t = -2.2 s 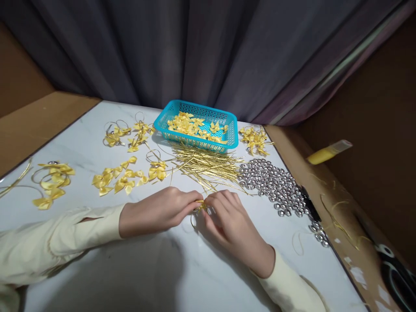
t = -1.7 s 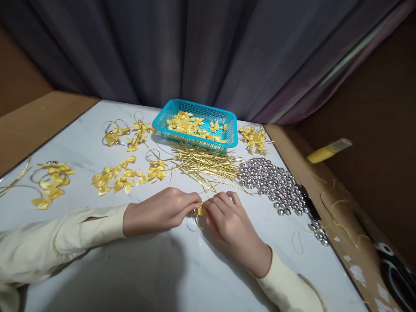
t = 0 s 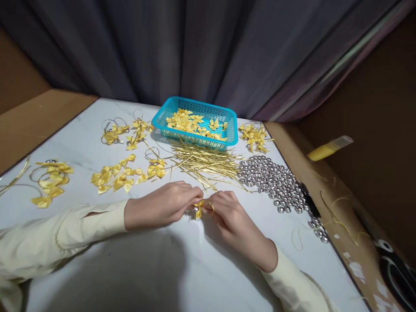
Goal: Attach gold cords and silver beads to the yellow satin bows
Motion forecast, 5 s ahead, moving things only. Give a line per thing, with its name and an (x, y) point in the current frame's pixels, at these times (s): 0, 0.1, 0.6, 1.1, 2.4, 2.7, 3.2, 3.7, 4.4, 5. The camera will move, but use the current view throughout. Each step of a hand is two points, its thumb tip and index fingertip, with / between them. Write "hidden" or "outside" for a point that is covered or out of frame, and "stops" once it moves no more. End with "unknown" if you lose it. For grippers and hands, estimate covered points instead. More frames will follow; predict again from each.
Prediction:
yellow satin bow with gold cord and silver bead: (198, 207) (198, 207) (198, 211) (213, 200) (199, 211) (202, 201) (230, 191) (247, 178) (253, 201) (239, 210)
left hand: (197, 201)/(196, 208) (197, 201)/(196, 208) (203, 201)/(198, 210) (198, 197)/(196, 201) (209, 201)/(198, 214) (199, 192)/(197, 201) (186, 181)/(187, 188) (188, 182)/(189, 196) (124, 199)/(123, 209) (238, 229)/(228, 228)
right hand: (211, 208)/(203, 216) (210, 208)/(203, 217) (205, 210)/(199, 215) (216, 200)/(211, 205) (195, 219)/(193, 214) (211, 202)/(204, 205) (237, 192)/(240, 204) (252, 178)/(258, 190) (259, 199)/(261, 210) (246, 208)/(249, 221)

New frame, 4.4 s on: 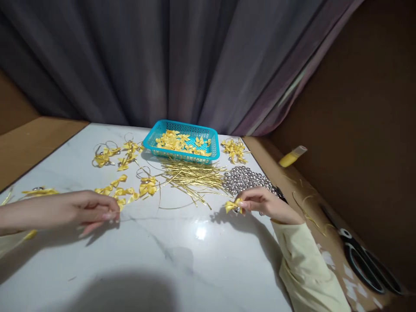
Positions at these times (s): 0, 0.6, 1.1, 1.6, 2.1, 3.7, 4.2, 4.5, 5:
yellow satin bow with gold cord and silver bead: (234, 206) (223, 215) (217, 228) (208, 202) (200, 206) (203, 207) (205, 206) stops
black thread snips: (280, 195) (280, 195) (280, 195) (280, 195) (280, 195) (280, 195) (284, 198) (289, 206) (223, 214)
left hand: (119, 217)/(118, 227) (222, 231)/(215, 232) (215, 210)/(206, 224) (207, 194)/(203, 208) (205, 187)/(205, 202) (200, 201)/(202, 210) (202, 203)/(193, 218) stops
right hand: (237, 204)/(242, 214) (227, 212)/(232, 224) (222, 229)/(224, 238) (221, 214)/(209, 208) (216, 220)/(205, 218) (302, 223)/(308, 234) (289, 202)/(284, 201) (301, 209)/(293, 194) (220, 218)/(219, 214)

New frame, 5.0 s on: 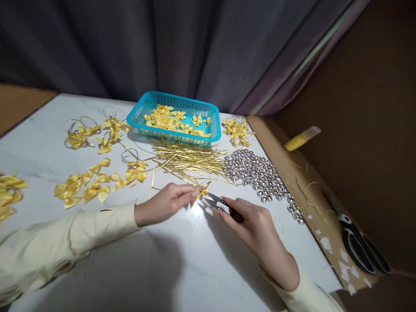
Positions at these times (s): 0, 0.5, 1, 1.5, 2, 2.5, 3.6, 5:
yellow satin bow with gold cord and silver bead: (202, 193) (201, 191) (202, 190) (208, 194) (207, 188) (95, 212) (101, 215) (88, 205)
black thread snips: (225, 208) (214, 201) (211, 197) (226, 192) (223, 181) (112, 200) (132, 173) (173, 147)
left hand: (198, 192)/(189, 208) (199, 195)/(192, 210) (200, 195)/(191, 208) (198, 188)/(190, 204) (189, 199)/(187, 215) (98, 235)/(109, 252) (103, 236)/(97, 263) (80, 213)/(67, 250)
right hand: (220, 209)/(218, 204) (212, 203)/(211, 195) (210, 204)/(213, 191) (222, 194)/(222, 185) (220, 186)/(215, 181) (122, 190)/(120, 165) (135, 182)/(155, 195) (172, 157)/(200, 176)

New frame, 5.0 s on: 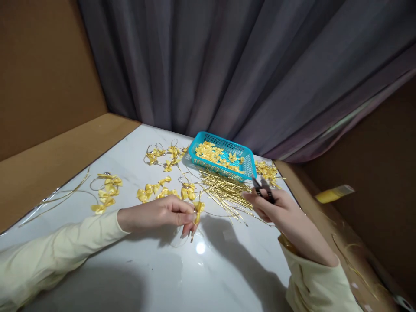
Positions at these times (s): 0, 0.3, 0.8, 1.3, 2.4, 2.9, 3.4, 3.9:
black thread snips: (264, 192) (229, 206) (223, 218) (228, 213) (207, 252) (222, 227) (200, 249) (201, 233)
left hand: (198, 217)/(184, 239) (199, 225)/(187, 249) (200, 226)/(189, 251) (193, 221)/(176, 234) (186, 222)/(174, 221) (183, 214)/(173, 214) (189, 213)/(186, 219) (192, 209)/(184, 210)
right hand: (245, 193)/(264, 211) (213, 210)/(219, 224) (211, 218)/(214, 233) (213, 217)/(214, 232) (210, 232)/(199, 227) (209, 228)/(204, 221) (208, 231)/(196, 210) (215, 226)/(199, 211)

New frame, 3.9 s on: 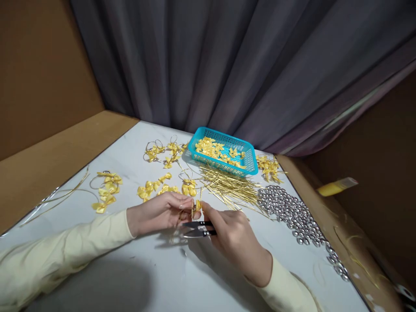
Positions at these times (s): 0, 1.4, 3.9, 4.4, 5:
yellow satin bow with gold cord and silver bead: (197, 207) hidden (126, 182) stops
black thread snips: (203, 229) (227, 193) (415, 286) (383, 279) (397, 305)
thin gold cord piece: hidden (158, 218) (177, 262) (170, 267) (177, 252)
left hand: (194, 205)/(186, 206) (152, 179)/(143, 183) (207, 244)/(195, 258) (208, 236)/(196, 241) (221, 233)/(208, 237)
right hand: (217, 222)/(200, 207) (211, 198)/(212, 197) (386, 283)/(392, 281) (372, 264)/(383, 287) (212, 235)/(215, 238)

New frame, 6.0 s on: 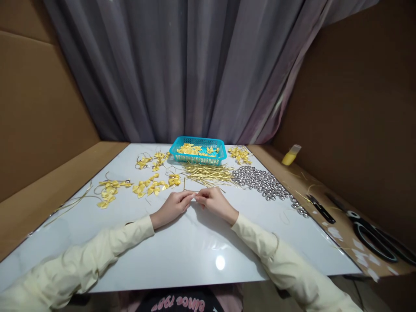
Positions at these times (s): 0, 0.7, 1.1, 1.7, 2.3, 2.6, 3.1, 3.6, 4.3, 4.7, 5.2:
left hand: (195, 196)/(199, 201) (195, 203)/(197, 207) (194, 196)/(194, 203) (196, 195)/(194, 201) (194, 193)/(194, 203) (195, 196)/(195, 201) (196, 198)/(195, 204) (191, 195)/(195, 196) (197, 201)/(201, 203) (199, 203)/(197, 209) (197, 194)/(194, 204)
right hand: (196, 198)/(200, 208) (194, 197)/(199, 203) (195, 201)/(191, 202) (194, 198)/(197, 199) (194, 201)/(196, 206) (194, 199)/(192, 200) (204, 196)/(201, 198) (199, 199)/(193, 187) (199, 198)/(199, 203) (199, 200)/(198, 202) (193, 199)/(193, 202)

